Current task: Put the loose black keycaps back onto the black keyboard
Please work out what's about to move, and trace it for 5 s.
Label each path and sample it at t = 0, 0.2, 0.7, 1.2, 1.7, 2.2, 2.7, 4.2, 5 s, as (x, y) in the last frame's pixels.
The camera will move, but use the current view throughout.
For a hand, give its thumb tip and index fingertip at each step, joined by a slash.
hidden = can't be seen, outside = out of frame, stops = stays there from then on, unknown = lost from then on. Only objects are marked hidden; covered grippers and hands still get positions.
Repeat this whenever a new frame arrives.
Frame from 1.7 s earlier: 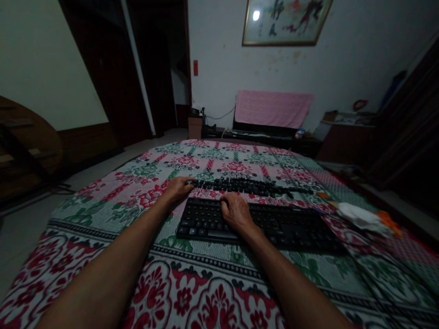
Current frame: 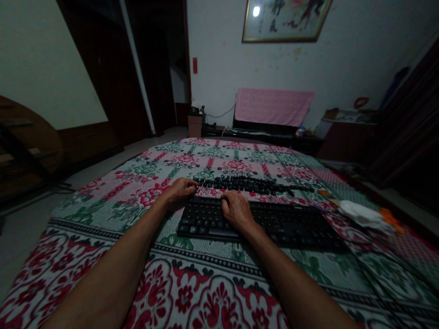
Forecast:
black keycap: (197, 186) (194, 184) (194, 185) (194, 186) (194, 185) (194, 186) (194, 186) (197, 184) (209, 193)
left hand: (198, 190)/(201, 187) (195, 185)/(196, 180) (193, 185)/(193, 183) (192, 186)/(192, 184) (192, 186)/(190, 184) (191, 186)/(190, 185) (191, 186)/(191, 185) (194, 185)/(195, 181) (206, 192)/(207, 190)
right hand: (226, 201)/(222, 198) (226, 201)/(223, 199) (226, 201)/(223, 199) (226, 201)/(222, 199) (217, 202)/(218, 200) (240, 202)/(236, 206) (248, 203)/(244, 208) (231, 193)/(225, 190) (216, 197)/(212, 191)

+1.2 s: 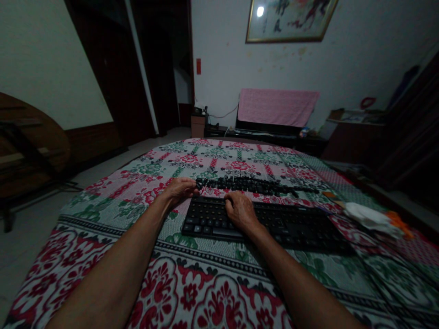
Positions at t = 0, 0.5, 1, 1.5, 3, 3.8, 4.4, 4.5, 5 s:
black keycap: (198, 186) (197, 185) (197, 186) (198, 186) (201, 184) (213, 193) (210, 196) (208, 196) (196, 198)
left hand: (196, 185)/(195, 184) (195, 186)/(194, 184) (195, 186)/(194, 184) (195, 186)/(194, 185) (198, 185)/(199, 181) (210, 192)/(211, 190) (207, 197)/(208, 192) (204, 200)/(206, 194) (192, 202)/(194, 198)
right hand: (229, 201)/(225, 199) (221, 202)/(222, 200) (244, 202)/(240, 206) (251, 203)/(247, 209) (234, 193)/(229, 190) (220, 197)/(216, 191) (217, 200)/(213, 195) (215, 201)/(210, 197) (202, 203)/(197, 201)

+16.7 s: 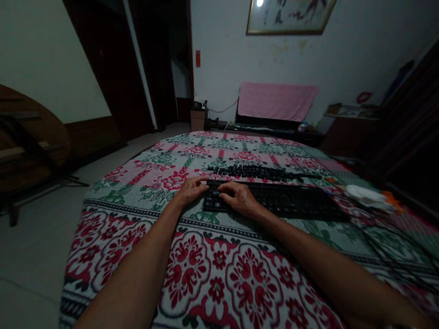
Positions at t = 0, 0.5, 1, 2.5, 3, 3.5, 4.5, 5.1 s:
left hand: (208, 188)/(211, 181) (209, 191)/(211, 190) (211, 193)/(213, 189) (208, 196)/(209, 194) (210, 192)/(207, 197) (209, 192)/(208, 196) (210, 191)/(207, 195) (207, 187)/(203, 192)
right hand: (223, 196)/(219, 192) (223, 194)/(218, 191) (221, 192)/(217, 191) (219, 194)/(216, 196) (218, 195)/(216, 196) (217, 195)/(216, 196) (219, 193)/(216, 194) (219, 200)/(217, 203)

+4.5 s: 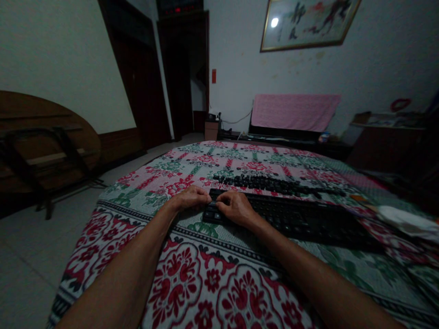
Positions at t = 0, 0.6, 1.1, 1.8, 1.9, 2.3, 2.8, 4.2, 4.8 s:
black keycap: (213, 202) (207, 195) (207, 191) (205, 192) (205, 192) (205, 193) (206, 193) (213, 190) (210, 195)
left hand: (211, 200)/(207, 204) (208, 195)/(204, 200) (207, 189)/(203, 196) (203, 192)/(201, 198) (202, 193)/(200, 199) (202, 194)/(200, 200) (204, 196)/(201, 200) (214, 190)/(209, 197) (211, 194)/(208, 198)
right hand: (220, 203)/(218, 204) (219, 210)/(218, 213) stops

